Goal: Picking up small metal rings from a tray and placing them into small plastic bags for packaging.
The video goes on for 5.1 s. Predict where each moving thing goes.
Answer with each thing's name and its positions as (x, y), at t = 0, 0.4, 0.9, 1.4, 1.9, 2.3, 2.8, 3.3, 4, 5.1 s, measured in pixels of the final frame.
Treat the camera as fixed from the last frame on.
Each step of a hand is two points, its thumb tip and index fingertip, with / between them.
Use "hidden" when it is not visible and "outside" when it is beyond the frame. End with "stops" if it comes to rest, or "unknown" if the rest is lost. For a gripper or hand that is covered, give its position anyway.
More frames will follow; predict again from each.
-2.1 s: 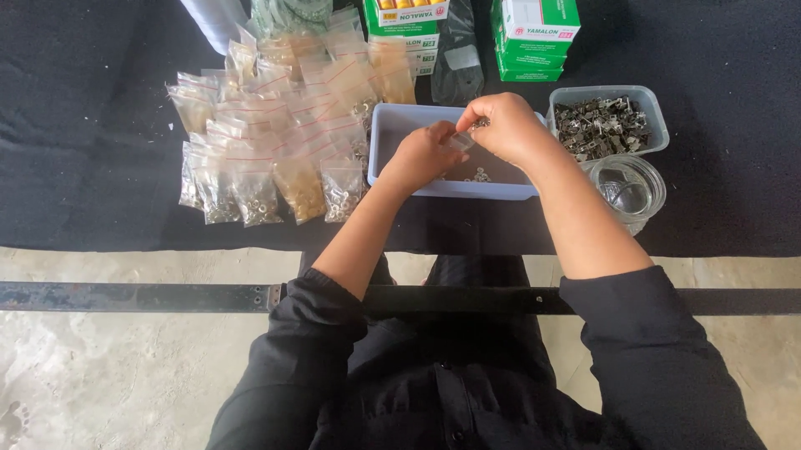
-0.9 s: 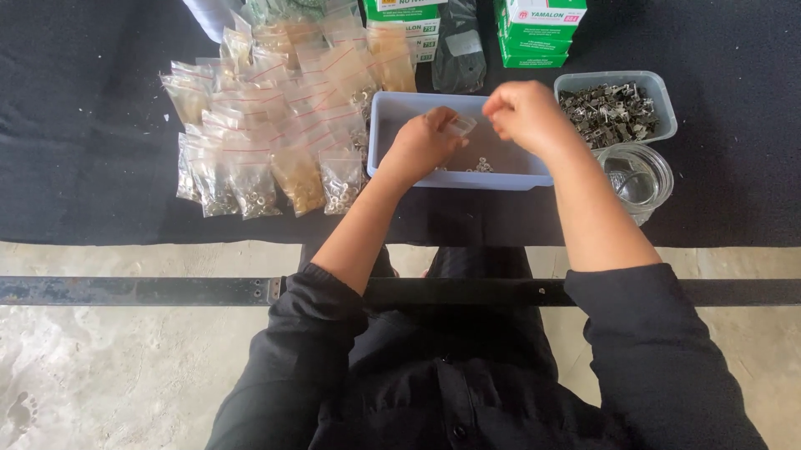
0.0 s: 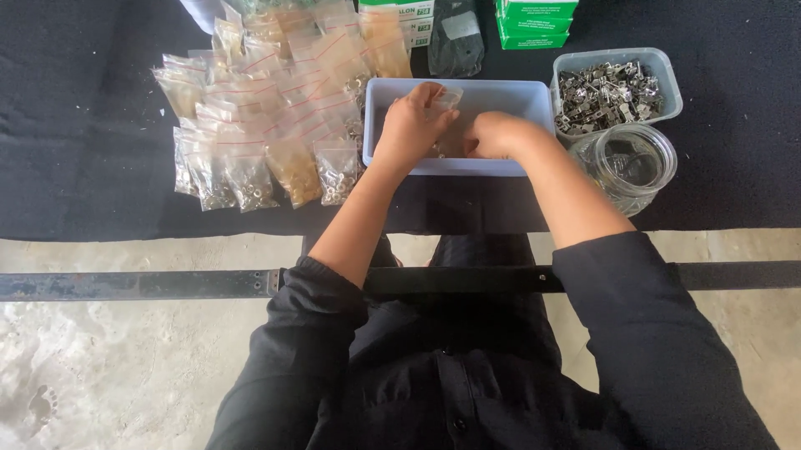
pinch of small metal rings: hidden hidden hidden hidden hidden (483, 153) (478, 106) (465, 105) hidden hidden
left hand: (452, 116)/(441, 92) (452, 112)/(439, 91) (453, 113)/(440, 94) (453, 113)/(441, 94) (454, 116)/(442, 97) (452, 121)/(441, 99) (453, 126)/(443, 103) (457, 128)/(448, 109) (457, 128)/(445, 101) (450, 113)/(435, 98)
right hand: (467, 164)/(471, 155) (474, 148)/(480, 148) (495, 164)/(506, 163) (512, 159)/(499, 169) (517, 161)/(501, 168) (483, 155)/(477, 143) (482, 107)/(479, 95) (466, 105)/(455, 103) (468, 94)/(436, 102) (471, 157)/(465, 161)

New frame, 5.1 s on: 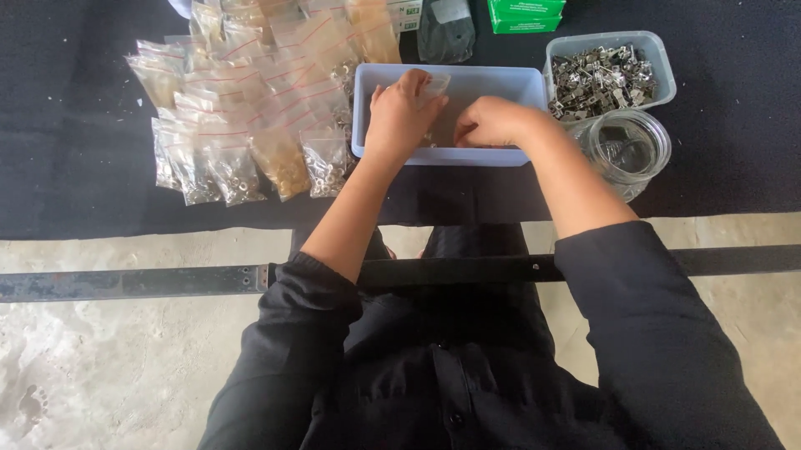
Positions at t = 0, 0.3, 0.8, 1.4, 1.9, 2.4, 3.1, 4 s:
right hand: (464, 145)/(458, 149) (448, 147)/(446, 150) (504, 149)/(493, 156) (509, 142)/(509, 154) (527, 132)/(524, 147) (526, 132)/(521, 151) (500, 124)/(493, 126) (446, 83)/(451, 79)

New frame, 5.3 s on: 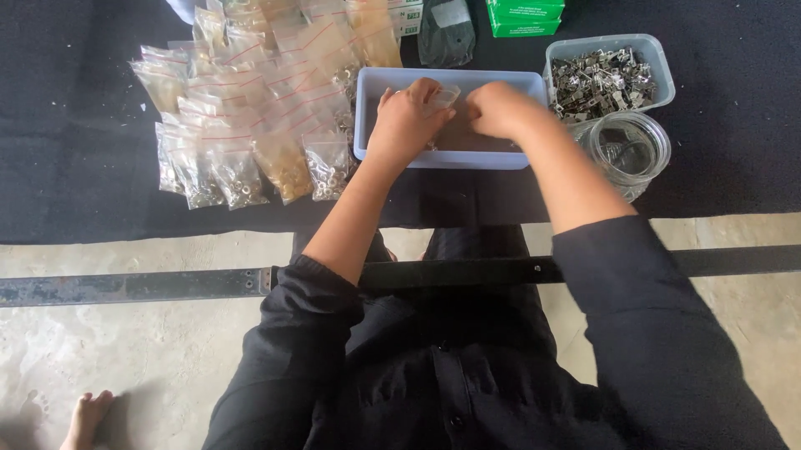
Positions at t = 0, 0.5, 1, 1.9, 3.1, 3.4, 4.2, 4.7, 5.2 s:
left hand: (449, 112)/(434, 97) (449, 112)/(435, 98) (449, 112)/(436, 98) (452, 114)/(439, 93) (450, 112)/(435, 98) (450, 111)/(437, 94) (451, 111)/(437, 96) (450, 117)/(437, 96) (441, 100)/(420, 67)
right hand: (482, 125)/(478, 127) (521, 135)/(523, 152) (520, 141)/(515, 158) (462, 72)/(466, 64) (503, 146)/(495, 155) (498, 151)/(485, 158) (517, 148)/(501, 158) (452, 85)/(453, 85) (473, 80)/(471, 77)

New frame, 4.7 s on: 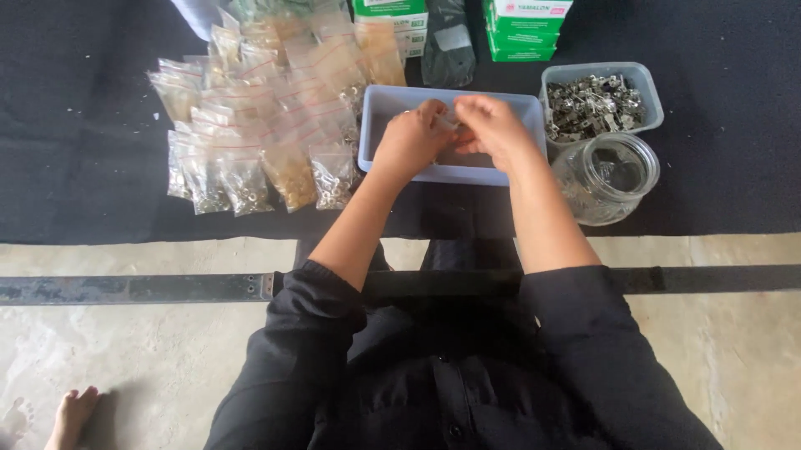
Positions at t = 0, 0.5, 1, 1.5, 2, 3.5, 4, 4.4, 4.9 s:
small clear plastic zip bag: (447, 122) (451, 109) (446, 121) (439, 129) (442, 127) (447, 110) (444, 115) (444, 117) (431, 97)
left hand: (451, 133)/(440, 113) (443, 116)/(424, 85) (431, 126)/(426, 85) (431, 117)/(432, 82) (437, 116)/(442, 87) (441, 134)/(439, 90) (458, 133)/(443, 93) (457, 137)/(444, 98) (436, 108)/(436, 80)
right hand: (454, 103)/(454, 103) (474, 99)/(472, 96) (475, 114)/(467, 109) (453, 121)/(440, 115) (427, 145)/(434, 126) (455, 115)/(463, 84) (458, 109)/(463, 80) (456, 108)/(459, 84) (473, 96)/(462, 93)

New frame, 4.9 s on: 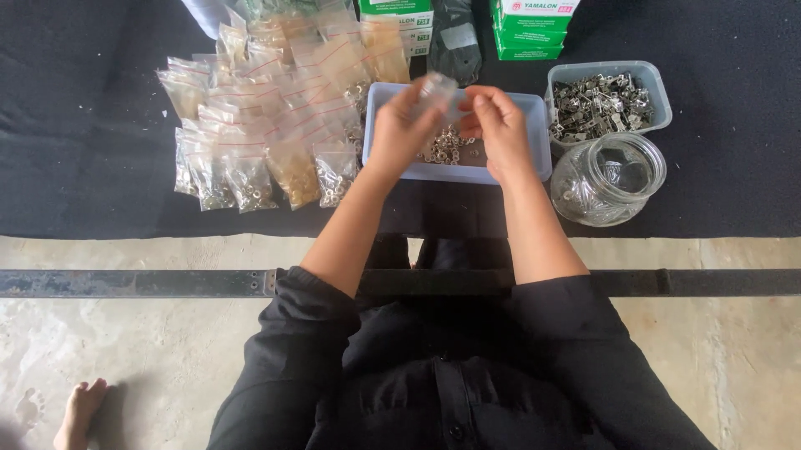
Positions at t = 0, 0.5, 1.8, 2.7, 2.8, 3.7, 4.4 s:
small clear plastic zip bag: (436, 98) (424, 96) (433, 111) (434, 102) (440, 110) (441, 114) (445, 105)
bunch of small metal rings: hidden hidden (469, 121) (485, 106) (486, 98) (460, 94) hidden
left hand: (440, 108)/(440, 80) (433, 103)/(418, 77) (440, 122)/(425, 102) (439, 114)/(434, 87) (445, 121)/(438, 91) (444, 128)/(437, 101) (446, 122)/(436, 97)
right hand: (478, 96)/(467, 94) (443, 158)/(422, 136) (469, 116)/(466, 103) (488, 102)/(485, 87) (488, 99)/(486, 81) (459, 108)/(444, 92) (438, 79)/(429, 73)

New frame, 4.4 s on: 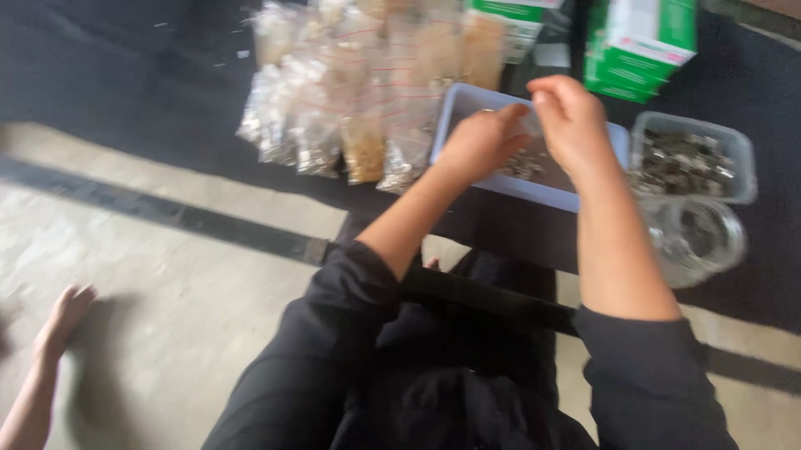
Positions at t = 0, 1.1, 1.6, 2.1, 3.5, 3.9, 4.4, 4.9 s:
small clear plastic zip bag: (531, 122) (521, 106) (517, 105) (522, 106) (522, 120) (527, 130) stops
bunch of small metal rings: hidden hidden hidden (545, 173) (560, 147) (565, 113) (555, 108) (556, 108)
left hand: (527, 140)/(524, 113) (517, 121)/(514, 96) (509, 117)/(512, 96) (515, 118)/(518, 98) (519, 132)/(517, 114) (522, 140)/(521, 118) stops
right hand: (540, 97)/(530, 88) (518, 172)/(512, 168) (500, 172)/(496, 174) (550, 187)/(545, 176) (553, 144)/(553, 130) (555, 122)/(548, 111) (549, 118)/(530, 117) (549, 112)/(526, 114)

